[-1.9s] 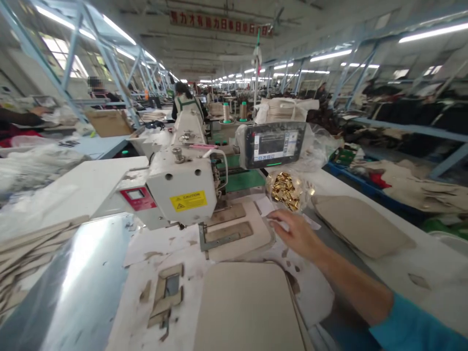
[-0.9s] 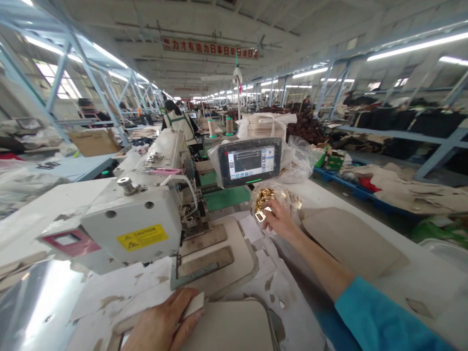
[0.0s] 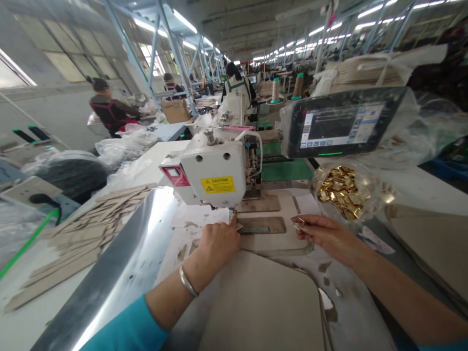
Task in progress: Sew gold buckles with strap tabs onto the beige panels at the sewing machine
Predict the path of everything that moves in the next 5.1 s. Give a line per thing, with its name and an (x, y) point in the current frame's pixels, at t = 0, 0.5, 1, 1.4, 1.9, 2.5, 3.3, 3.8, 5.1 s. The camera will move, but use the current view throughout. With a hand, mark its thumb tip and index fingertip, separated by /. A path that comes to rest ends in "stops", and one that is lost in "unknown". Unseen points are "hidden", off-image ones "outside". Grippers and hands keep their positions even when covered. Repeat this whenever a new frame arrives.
gold buckle: (299, 225) (300, 228) (285, 230) (288, 228) hidden hidden hidden hidden (281, 211)
beige strap tab: (262, 241) (265, 233) (275, 231) (280, 231) (276, 233) (272, 236) (265, 215) (263, 214) (260, 214)
left hand: (229, 233)/(231, 225) (266, 239)/(259, 238) (270, 235)/(269, 235) (272, 236)/(276, 234) (283, 233)/(286, 224) (256, 230)/(238, 212) (267, 249)/(259, 222) (265, 239)/(251, 215) (270, 233)/(273, 217)
right hand: (302, 225)/(295, 220) (298, 217)/(289, 224) (285, 233)/(281, 227) (288, 234)/(281, 223) (284, 239)/(282, 238) (287, 229)/(293, 235) (285, 209)/(291, 210) (274, 207)/(283, 210) (274, 213)/(286, 214)

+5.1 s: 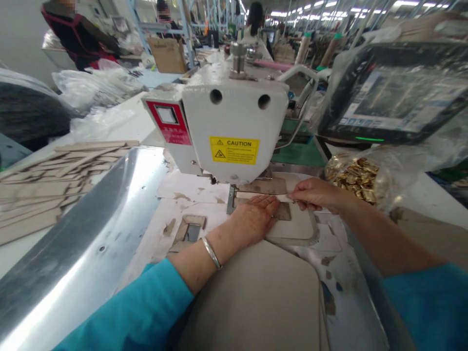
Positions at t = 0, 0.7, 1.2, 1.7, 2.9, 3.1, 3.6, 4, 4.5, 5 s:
left hand: (274, 219)/(279, 202) (281, 221)/(286, 202) (275, 214)/(280, 193) (273, 213)/(280, 193) (275, 210)/(282, 198) (276, 210)/(282, 199) (281, 212)/(283, 202) stops
right hand: (282, 198)/(296, 201) (287, 199)/(293, 203) (281, 197)/(292, 196) (287, 197)/(295, 193) (285, 198)/(290, 194) stops

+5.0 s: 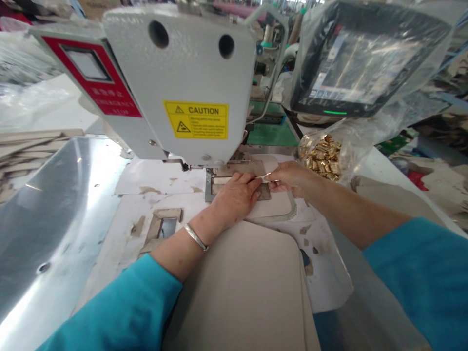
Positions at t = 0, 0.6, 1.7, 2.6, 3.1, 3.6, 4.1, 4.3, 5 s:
gold buckle: (268, 177) (268, 179) (268, 180) (244, 180) (219, 177) (244, 175) (268, 176) stops
beige strap tab: (240, 179) (238, 180) (243, 181) (218, 181) (191, 178) (219, 176) (242, 176) stops
left hand: (260, 192)/(262, 181) (262, 194)/(264, 184) (223, 195)/(216, 189) (191, 195)/(187, 193) (164, 192)/(161, 188) (189, 193)/(186, 184) (205, 200)/(203, 195) (216, 208)/(212, 210) (236, 261)/(233, 239)
right hand: (264, 180)/(269, 175) (266, 179)/(269, 181) (267, 180)/(270, 182) (243, 180)/(245, 182) (218, 179)/(220, 181) (243, 176)/(244, 177) (263, 176)/(267, 177) (264, 176)/(268, 177) (268, 177)/(275, 178)

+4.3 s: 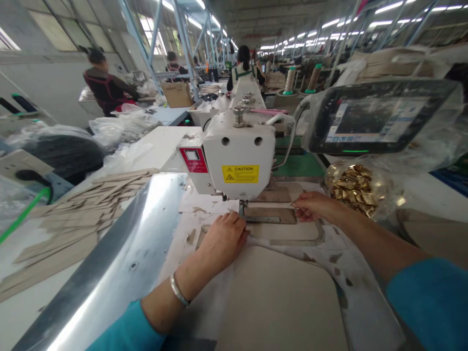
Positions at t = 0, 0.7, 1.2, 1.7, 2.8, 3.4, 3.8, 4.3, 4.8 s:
beige rounded panel: (279, 215) (279, 215) (279, 215) (312, 208) outside stops
beige rounded panel: (279, 302) (279, 302) (294, 320) (294, 312) (305, 318) (288, 219) (286, 218) stops
gold buckle: (293, 205) (296, 205) (297, 205) (339, 193) hidden hidden hidden hidden hidden
beige strap tab: (270, 205) (270, 205) (270, 206) (306, 203) hidden hidden hidden hidden hidden
left hand: (248, 233)/(244, 234) (266, 285)/(263, 263) (273, 285)/(271, 280) (270, 282)/(272, 275) (274, 267)/(274, 255) (284, 287)/(282, 264) (280, 286)/(265, 247) (275, 266)/(270, 251) (273, 265)/(270, 252)
right hand: (291, 206)/(295, 207) (294, 207)/(302, 208) (296, 205)/(300, 207) (336, 195)/(343, 193) (331, 289)/(319, 269) (312, 207)/(307, 202) unknown

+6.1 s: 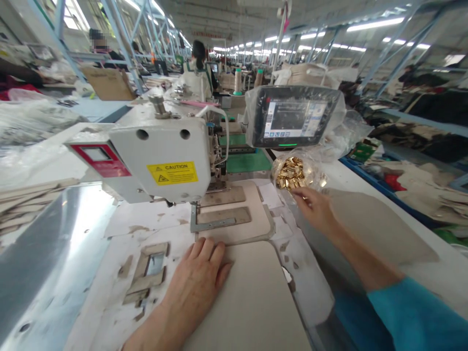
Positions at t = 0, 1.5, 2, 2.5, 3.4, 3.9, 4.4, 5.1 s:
gold buckle: (291, 190) (242, 209) (231, 219) (244, 204) (238, 202) (239, 202) (243, 203) (241, 198)
beige strap tab: hidden (74, 248) (172, 224) (223, 211) (222, 208) stops
left hand: (224, 262)/(224, 252) (103, 255)/(107, 246) (221, 224)/(224, 220) (212, 283)/(212, 241) (230, 237)/(210, 211) (228, 235)/(222, 209) (235, 231)/(219, 210) (228, 229)/(228, 214)
right hand: (293, 196)/(285, 192) (237, 207)/(243, 208) (235, 223)/(225, 217) (241, 204)/(245, 208) (236, 202)/(241, 203) (236, 202)/(241, 202) (237, 204)/(249, 205) (238, 196)/(243, 198)

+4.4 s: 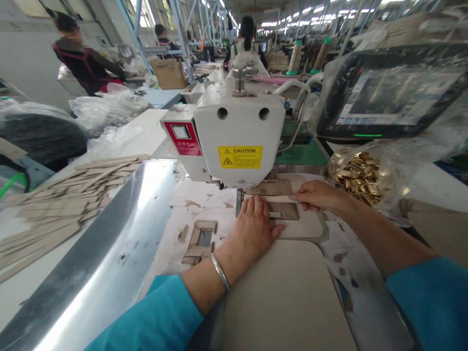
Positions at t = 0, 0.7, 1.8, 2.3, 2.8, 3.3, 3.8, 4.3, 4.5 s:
beige strap tab: (271, 199) (272, 197) (277, 191) (274, 195) (272, 196) (275, 197) (266, 197) stops
left hand: (282, 225)/(266, 200) (275, 221)/(276, 205) (285, 219)/(269, 196) (278, 225)/(269, 201) (275, 224)/(256, 198) (272, 220)/(268, 198) (287, 220)/(288, 199) stops
right hand: (286, 197)/(300, 201) (290, 189)/(296, 192) (291, 189)/(300, 188) (292, 193)/(300, 195) (293, 192)/(300, 195) (296, 193)/(305, 198) (285, 200)/(301, 201) (290, 196)/(299, 195) (293, 196)/(299, 193)

